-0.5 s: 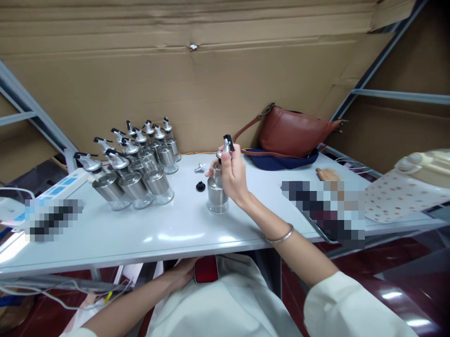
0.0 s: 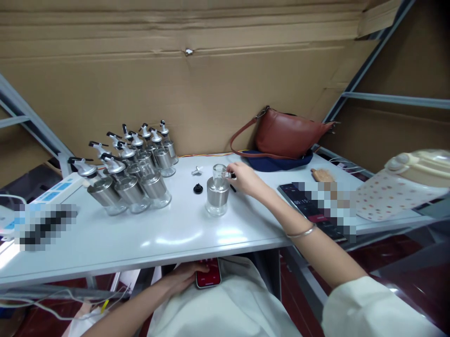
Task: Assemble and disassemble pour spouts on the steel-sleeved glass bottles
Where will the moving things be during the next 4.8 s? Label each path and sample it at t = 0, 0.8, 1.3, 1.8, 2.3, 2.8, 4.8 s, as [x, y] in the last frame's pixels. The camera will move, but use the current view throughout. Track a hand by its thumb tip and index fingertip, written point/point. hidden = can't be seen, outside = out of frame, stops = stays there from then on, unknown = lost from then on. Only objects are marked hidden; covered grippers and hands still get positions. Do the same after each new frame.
steel-sleeved glass bottle: [218, 194] [218, 194] [218, 194] [218, 194] [208, 191] [169, 170] [167, 174]
silver pour spout: [229, 175] [228, 169] [224, 159] [220, 148] hidden hidden [226, 159]
left hand: [211, 272]/[211, 260] [210, 257]/[209, 255] [202, 252]/[202, 255] [198, 247]/[207, 252] [198, 249]/[206, 254] [199, 244]/[206, 248] unknown
right hand: [226, 178]/[226, 173] [222, 167]/[222, 168] [223, 158]/[218, 158] [224, 149]/[218, 143] [198, 170]/[201, 163] [155, 156]/[159, 149] [222, 159]/[218, 154]

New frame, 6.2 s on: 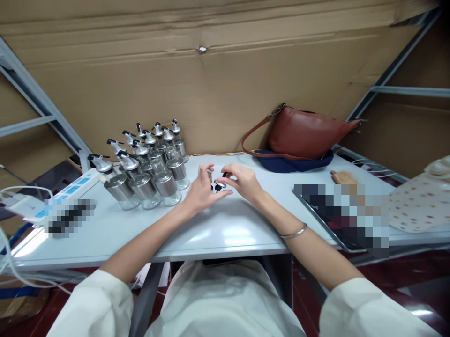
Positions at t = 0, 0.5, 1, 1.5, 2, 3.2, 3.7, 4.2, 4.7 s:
silver pour spout: [220, 183] [224, 192] [225, 195] [225, 192] [226, 192] [222, 179] [218, 180] stops
black round stopper: [217, 188] [222, 197] [222, 200] [222, 198] [222, 199] [219, 185] [213, 185] [210, 183] [210, 183]
black spout lever: [226, 175] [230, 171] [236, 166] [244, 170] [248, 187] stops
tiny black spout cap: hidden hidden [229, 184] [231, 183] [233, 185] hidden hidden [244, 169] hidden
left hand: [230, 190]/[216, 165] [230, 196]/[226, 197] [233, 200]/[227, 198] [232, 200]/[225, 193] [232, 200]/[226, 195] [224, 184]/[218, 182] [222, 187]/[216, 183] [216, 184]/[218, 172] [218, 186]/[212, 177]
right hand: [217, 179]/[219, 176] [218, 183]/[225, 187] [237, 151]/[236, 167] [248, 167]/[249, 172] [245, 186]/[253, 189] [230, 155]/[241, 169] [247, 165]/[245, 169] [248, 171]/[243, 168] [229, 164]/[228, 169]

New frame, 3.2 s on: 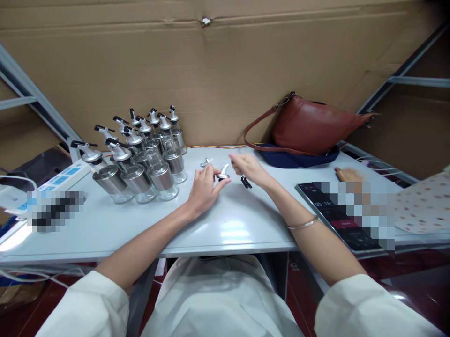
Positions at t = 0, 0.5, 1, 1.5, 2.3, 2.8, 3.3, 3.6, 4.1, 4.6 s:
silver pour spout: [223, 174] [218, 175] [215, 173] [217, 173] [228, 152] [230, 167] [218, 163] [209, 164] stops
black round stopper: [219, 180] [213, 180] [209, 177] [209, 178] [212, 155] [207, 172] [199, 191] [206, 191] hidden hidden
left hand: [224, 179]/[218, 177] [222, 182]/[216, 178] [216, 179]/[218, 166] [218, 181]/[212, 171] [213, 156]/[206, 161] [214, 158]/[197, 185] [196, 198]/[196, 194] [202, 195]/[203, 191] [217, 189]/[216, 179] [214, 188]/[219, 192]
right hand: [233, 148]/[244, 164] [249, 160]/[247, 163] [249, 166]/[244, 163] [231, 157]/[230, 163] [222, 154]/[221, 165] [207, 170]/[213, 164] [219, 162]/[217, 164] [213, 168]/[212, 166] [237, 146]/[234, 150] [246, 165]/[242, 163]

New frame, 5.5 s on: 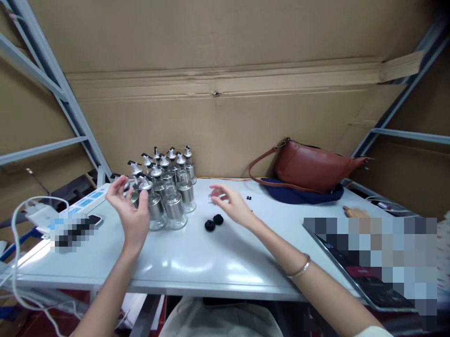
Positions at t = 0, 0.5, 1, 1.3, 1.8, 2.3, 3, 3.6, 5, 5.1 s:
steel-sleeved glass bottle: [155, 209] [155, 209] [155, 223] [190, 251] [240, 259] [245, 258] [247, 254] [215, 253] [154, 207] [157, 208]
silver pour spout: [144, 183] [145, 186] [145, 196] [185, 219] [242, 228] [245, 229] [247, 222] [282, 207] [237, 237] [238, 238]
black spout lever: [142, 175] [141, 179] [141, 186] [185, 208] [245, 217] [250, 218] [254, 209] [290, 200] [236, 228] [238, 229]
left hand: [146, 189]/[124, 180] [148, 186]/[146, 182] [146, 200]/[152, 198] [182, 227]/[191, 216] [240, 236]/[247, 226] [241, 237]/[247, 226] [244, 235]/[250, 219] [203, 225]/[212, 212] [148, 188]/[142, 179] [150, 190]/[139, 178]

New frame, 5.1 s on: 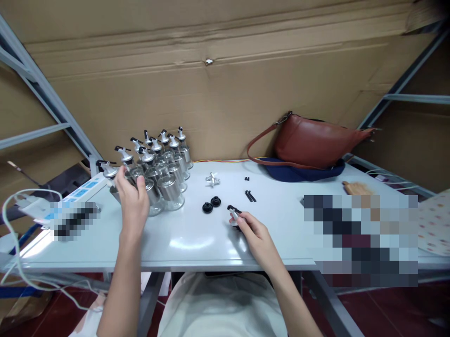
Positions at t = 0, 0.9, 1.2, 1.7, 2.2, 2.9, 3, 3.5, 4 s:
black spout lever: [234, 209] [237, 208] [234, 206] [235, 211] [236, 212] [237, 213] [238, 214] [239, 216] [240, 219]
left hand: [140, 176]/[127, 164] [245, 236]/[234, 215] [239, 227]/[229, 214] [241, 231]/[227, 216] [243, 235]/[228, 212] [241, 233]/[234, 225] [241, 234]/[234, 224] [241, 237]/[241, 221] [240, 229]/[239, 211]
right hand: [236, 216]/[231, 222] [240, 215]/[237, 213] [239, 214]/[238, 214] [231, 223]/[233, 208] [230, 225]/[236, 208] [234, 221]/[233, 209] [236, 220]/[233, 209] [240, 216]/[234, 220] [244, 214]/[242, 219]

